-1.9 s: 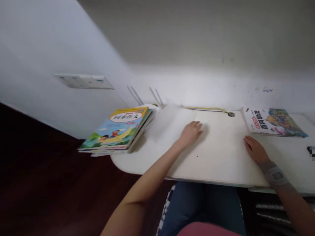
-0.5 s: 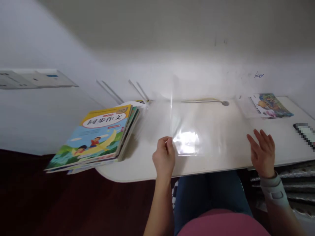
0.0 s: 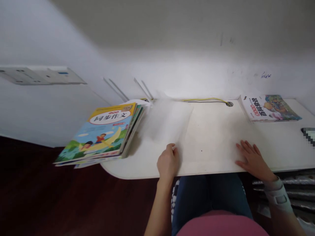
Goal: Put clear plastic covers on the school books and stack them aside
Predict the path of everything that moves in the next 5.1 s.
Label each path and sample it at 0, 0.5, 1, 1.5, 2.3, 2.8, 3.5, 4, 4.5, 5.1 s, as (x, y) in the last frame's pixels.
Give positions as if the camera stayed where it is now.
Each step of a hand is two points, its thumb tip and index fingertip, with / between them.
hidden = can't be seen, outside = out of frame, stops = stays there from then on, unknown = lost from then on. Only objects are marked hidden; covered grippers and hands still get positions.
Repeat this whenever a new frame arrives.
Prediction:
yellow and blue school book: (100, 133) (100, 133) (100, 133) (96, 132) (87, 137) (147, 138) (202, 139) (195, 139) stops
clear plastic book cover: (211, 134) (208, 134) (197, 139) stops
left hand: (174, 149)/(174, 147) (172, 153)/(173, 151) (155, 142)/(154, 138) (123, 144)/(117, 140) (103, 152)/(102, 139) unknown
right hand: (238, 158)/(236, 145) (240, 160)/(238, 152) (244, 153)/(243, 144) (242, 152)/(242, 144) (241, 152)/(240, 145) (240, 151)/(239, 144) (240, 151)/(239, 144) (240, 151)/(239, 144) (219, 155)/(216, 146) (205, 162)/(203, 151)

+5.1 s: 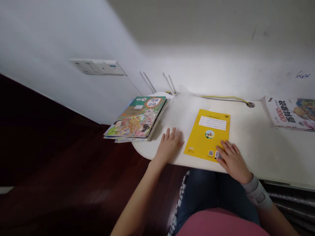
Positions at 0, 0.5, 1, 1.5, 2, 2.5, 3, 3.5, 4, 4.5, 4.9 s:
yellow and blue school book: (209, 134) (210, 134) (210, 134) (210, 134) (211, 133) (211, 133) (211, 133) (212, 134) (213, 133) (215, 133) (220, 134)
left hand: (181, 141)/(180, 132) (196, 150)/(199, 141) (194, 151)/(188, 141) (192, 149)/(190, 140) (194, 146)/(195, 141) (219, 155)/(224, 143) (217, 156)/(224, 144) (217, 157)/(223, 147) (196, 146)/(189, 134) (199, 154)/(194, 140) (236, 154)/(248, 145)
right hand: (218, 159)/(216, 148) (220, 157)/(216, 149) (220, 157)/(217, 149) (221, 157)/(217, 149) (220, 157)/(216, 149) (229, 145)/(222, 150) (233, 143)/(222, 145) (232, 146)/(225, 146) (232, 148)/(233, 154) (245, 147)/(244, 155) (255, 151)/(253, 146)

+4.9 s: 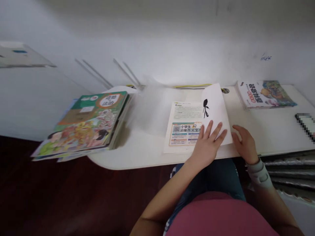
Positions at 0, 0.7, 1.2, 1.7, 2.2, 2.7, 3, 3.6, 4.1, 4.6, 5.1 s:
yellow and blue school book: (198, 125) (198, 126) (201, 127) (203, 127) (201, 126) (201, 127) (204, 127) (200, 128) (202, 127) stops
left hand: (216, 142)/(226, 131) (225, 142)/(228, 135) (229, 144)/(233, 137) (229, 146)/(233, 138) (224, 117)/(221, 110) (225, 119)/(222, 111) (220, 131)/(216, 115) (220, 142)/(218, 128) (225, 143)/(221, 128) (227, 144)/(222, 129) (222, 131)/(218, 116)
right hand: (232, 135)/(231, 130) (235, 136)/(234, 126) (239, 135)/(238, 123) (238, 135)/(238, 125) (231, 137)/(230, 130) (232, 137)/(230, 130) (242, 136)/(239, 128) (236, 141)/(237, 130) (236, 141)/(237, 130) (236, 141)/(236, 130) (238, 133)/(240, 121)

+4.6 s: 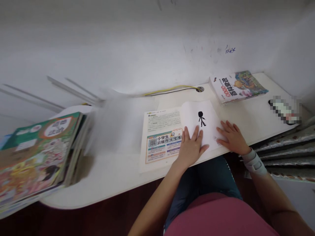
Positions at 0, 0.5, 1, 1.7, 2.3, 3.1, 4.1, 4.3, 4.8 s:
yellow and blue school book: (181, 134) (182, 133) (184, 133) (189, 132) (190, 131) (186, 133) (189, 134) (190, 133) (192, 133)
clear plastic book cover: (180, 135) (181, 134) (184, 134) (186, 133) (185, 134) (183, 134) (186, 135) stops
left hand: (208, 146)/(202, 132) (201, 134)/(195, 119) (205, 135)/(199, 121) (193, 131)/(185, 119) (147, 137)/(149, 131) (147, 137)/(147, 130) (154, 138)/(147, 133) (149, 136)/(145, 137) (150, 138)/(147, 141)
right hand: (218, 140)/(217, 129) (218, 132)/(219, 118) (216, 136)/(217, 122) (219, 134)/(218, 121) (220, 133)/(219, 122) (195, 154)/(197, 135) (203, 150)/(203, 134) (204, 149)/(204, 134) (205, 148)/(204, 134)

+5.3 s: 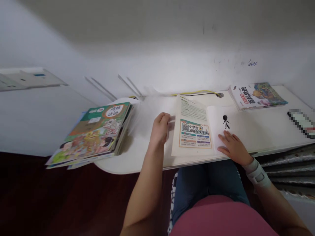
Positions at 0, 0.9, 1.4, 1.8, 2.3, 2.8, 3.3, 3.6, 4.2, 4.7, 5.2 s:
yellow and blue school book: (208, 128) (224, 131) (224, 130) (224, 129) (223, 128) (222, 127) (222, 127) (220, 127) (214, 130) (211, 131) (212, 131)
clear plastic book cover: (205, 130) (197, 130) (197, 130) (197, 130) (197, 130) (197, 130) (197, 130) (197, 130) (200, 132) (196, 134) (197, 133)
left hand: (171, 116)/(169, 120) (176, 130)/(175, 123) (215, 144)/(210, 129) (220, 152)/(211, 129) (218, 138)/(216, 131) (218, 137)/(222, 138) (220, 139)/(217, 145) (209, 140)/(209, 147) (186, 143)/(179, 130) (187, 146)/(180, 131) (188, 147)/(185, 134)
right hand: (218, 147)/(219, 135) (238, 128)/(238, 116) (242, 126)/(243, 117) (241, 125)/(242, 118) (233, 127)/(229, 113) (220, 127)/(216, 113) (230, 126)/(233, 108) (214, 141)/(212, 125) (194, 143)/(192, 134) (189, 141)/(185, 134) (193, 116)/(195, 104)

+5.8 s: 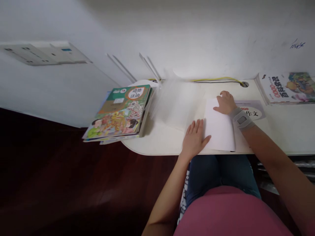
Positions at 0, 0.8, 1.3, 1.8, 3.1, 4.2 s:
clear plastic book cover: (220, 125) (221, 125) (223, 125) hidden (227, 126) (228, 126)
right hand: (214, 107)/(217, 101) (213, 109)/(216, 102) (216, 110)/(219, 98) (220, 129)/(220, 115) (215, 135)/(216, 120) (214, 134)/(217, 118)

